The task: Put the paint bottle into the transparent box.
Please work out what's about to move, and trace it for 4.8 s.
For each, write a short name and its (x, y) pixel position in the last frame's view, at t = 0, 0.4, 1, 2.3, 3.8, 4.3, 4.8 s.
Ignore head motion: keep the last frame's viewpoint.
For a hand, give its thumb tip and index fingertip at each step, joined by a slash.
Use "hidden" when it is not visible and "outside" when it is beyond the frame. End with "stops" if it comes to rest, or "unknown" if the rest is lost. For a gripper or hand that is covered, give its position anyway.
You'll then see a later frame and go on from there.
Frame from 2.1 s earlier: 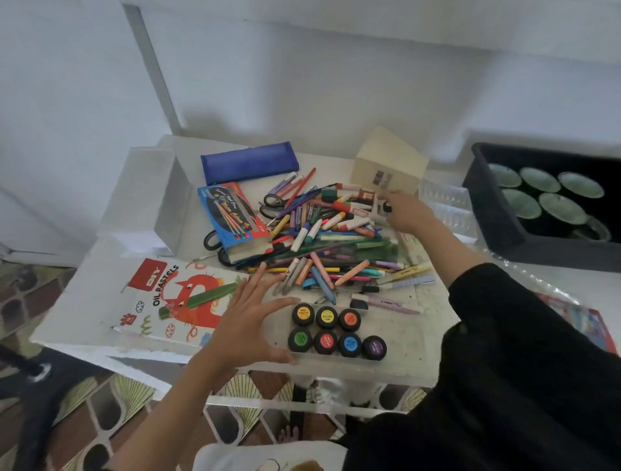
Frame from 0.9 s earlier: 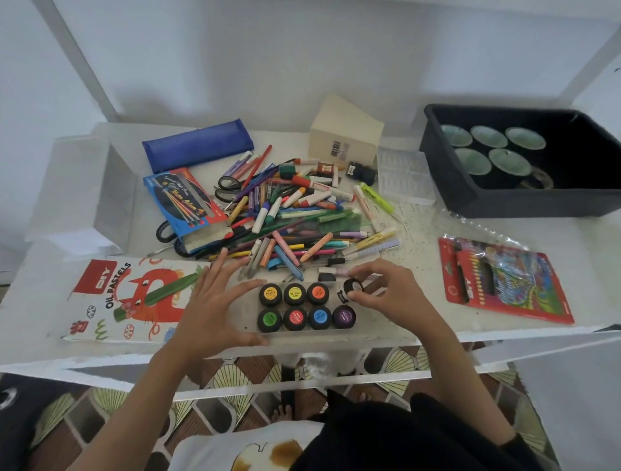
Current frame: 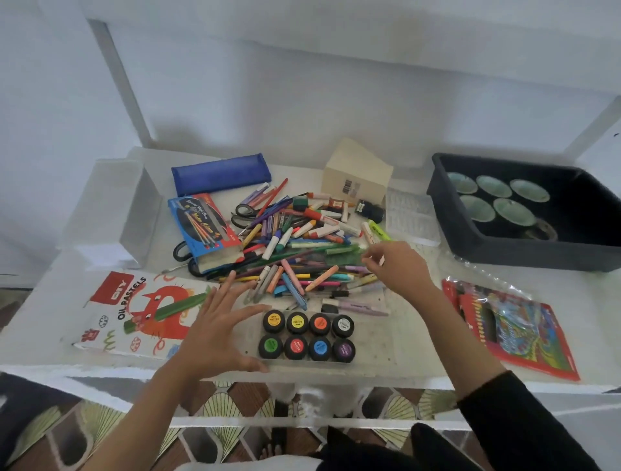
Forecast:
black paint bottle: (375, 213) (372, 210) (390, 224) (367, 352) stops
dark blue paint bottle with black cap: (362, 207) (362, 207) (362, 207) (362, 207) (361, 198) (405, 245) (384, 321)
left hand: (271, 367)/(272, 305) (274, 366)/(273, 304) (273, 366)/(273, 304) (276, 366)/(276, 300) (255, 355)/(265, 292) (259, 357)/(274, 296) (270, 358)/(285, 302)
right hand: (362, 257)/(360, 258) (378, 214)/(377, 212) (380, 229)/(390, 211) (363, 348)/(356, 339) (365, 209)/(357, 203) (386, 257)/(389, 241) (380, 336)/(371, 317)

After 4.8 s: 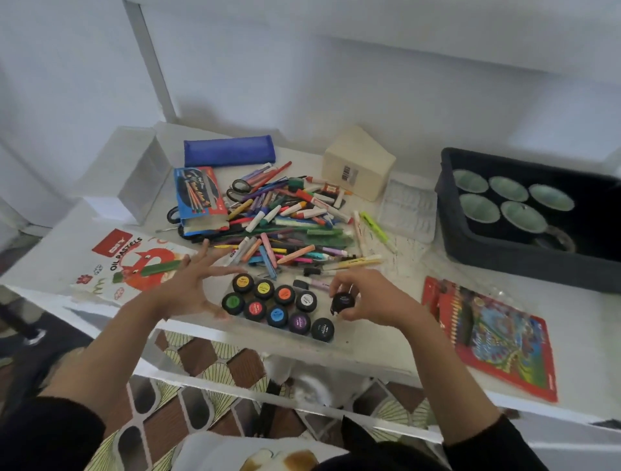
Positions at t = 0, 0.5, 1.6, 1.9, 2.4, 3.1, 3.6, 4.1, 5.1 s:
dark blue paint bottle with black cap: (343, 302) (328, 306) stops
brown paint bottle with black cap: (330, 190) (330, 190) (331, 190) (333, 191) (353, 233) (351, 325) (344, 335) (344, 339) (338, 333)
right hand: (337, 316)/(331, 297) (323, 307)/(323, 291) (342, 196)/(333, 178) (333, 198)/(331, 181) (343, 232)/(361, 218) (342, 332)/(349, 315) (337, 334)/(338, 323) (353, 332)/(344, 326) (311, 226)/(313, 228)

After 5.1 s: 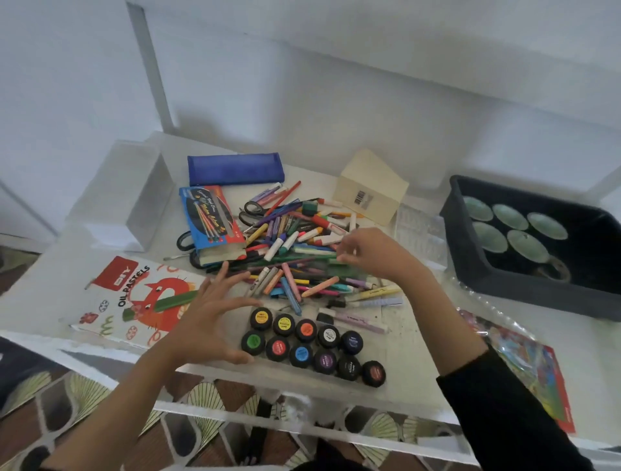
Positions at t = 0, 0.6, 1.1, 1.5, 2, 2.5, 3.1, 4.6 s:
dark green paint bottle with black cap: (311, 208) (311, 208) (324, 215) (389, 317) (380, 336) (381, 341) (374, 345) (376, 346)
left hand: (256, 357)/(264, 302) (253, 355)/(265, 300) (254, 358)/(267, 302) (255, 361)/(266, 303) (253, 362)/(265, 299) (252, 362)/(266, 299) (252, 363)/(265, 299) (328, 321)/(341, 318)
right hand: (339, 258)/(338, 259) (300, 216)/(314, 207) (317, 223)/(322, 212) (381, 312)/(379, 302) (369, 345)/(375, 325) (369, 347)/(376, 326) (367, 339)/(379, 336) (465, 367)/(464, 371)

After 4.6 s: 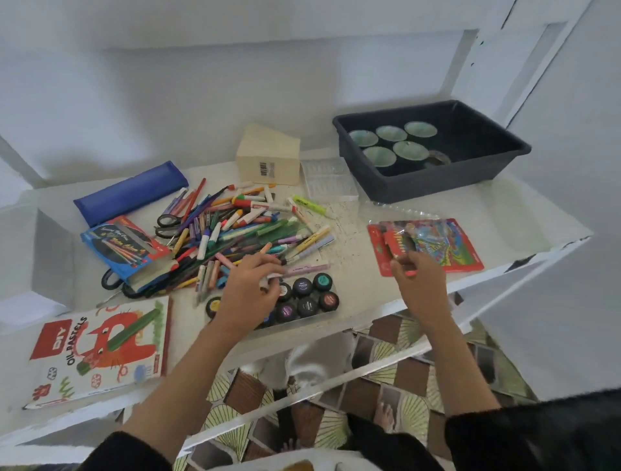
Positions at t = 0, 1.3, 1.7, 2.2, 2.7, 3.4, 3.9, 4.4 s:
transparent plastic box lid: (519, 212) (582, 205) (611, 210) (587, 189) (425, 207) (275, 300) stops
left hand: (275, 280)/(284, 272) (502, 205)/(499, 197) (558, 177)/(548, 174) (517, 169)/(523, 158) (367, 199)/(360, 198) (216, 303)/(204, 307) (219, 302)/(197, 304) (216, 305)/(199, 320)
right hand: (392, 261)/(392, 264) (568, 250)/(599, 225) outside outside (484, 210)/(486, 185) (319, 290)/(336, 258) (314, 297)/(340, 268) (322, 294)/(338, 289)

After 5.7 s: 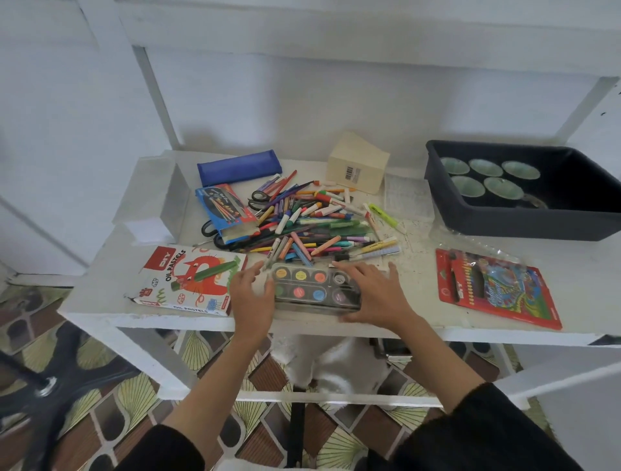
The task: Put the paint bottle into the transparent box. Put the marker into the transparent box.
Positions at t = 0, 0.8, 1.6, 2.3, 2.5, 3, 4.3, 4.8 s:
transparent box of paint bottles: (316, 290) (573, 276) outside outside outside outside stops
transparent plastic box lid: (316, 286) (581, 272) outside outside outside outside stops
clear ribbed plastic marker tray: (475, 254) (475, 254) (475, 254) (475, 254) (475, 254) (475, 254) (438, 240) (401, 273)
left hand: (271, 274)/(262, 259) (479, 292)/(480, 274) outside outside outside/(614, 248) (442, 240)/(455, 230) (395, 220)/(393, 216) (371, 255)/(385, 251)
right hand: (337, 319)/(335, 259) (554, 310)/(598, 282) outside outside outside (486, 256)/(484, 252) (418, 251)/(413, 239) (397, 294)/(401, 257)

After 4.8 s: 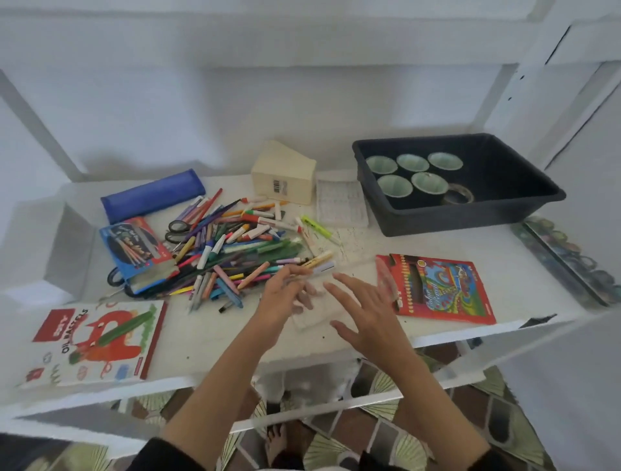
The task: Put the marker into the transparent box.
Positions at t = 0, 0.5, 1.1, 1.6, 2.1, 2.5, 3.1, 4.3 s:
clear ribbed plastic marker tray: (337, 291) (293, 280) (293, 301) (270, 334) (251, 337) stops
white marker with blue end: (205, 256) (205, 256) (205, 256) (205, 256) (205, 256) (204, 260) (202, 276) (189, 341)
left hand: (298, 283)/(311, 277) (251, 294)/(257, 284) (259, 309)/(245, 272) (210, 364)/(225, 320) (190, 367)/(198, 312) (186, 366)/(193, 313) (181, 363)/(195, 309) (180, 362)/(194, 310)
right hand: (331, 320)/(328, 281) (311, 301)/(314, 283) (327, 296)/(305, 282) (297, 311)/(283, 305) (237, 266)/(227, 265) (214, 253)/(196, 249) (204, 272)/(193, 261) (209, 257)/(199, 255)

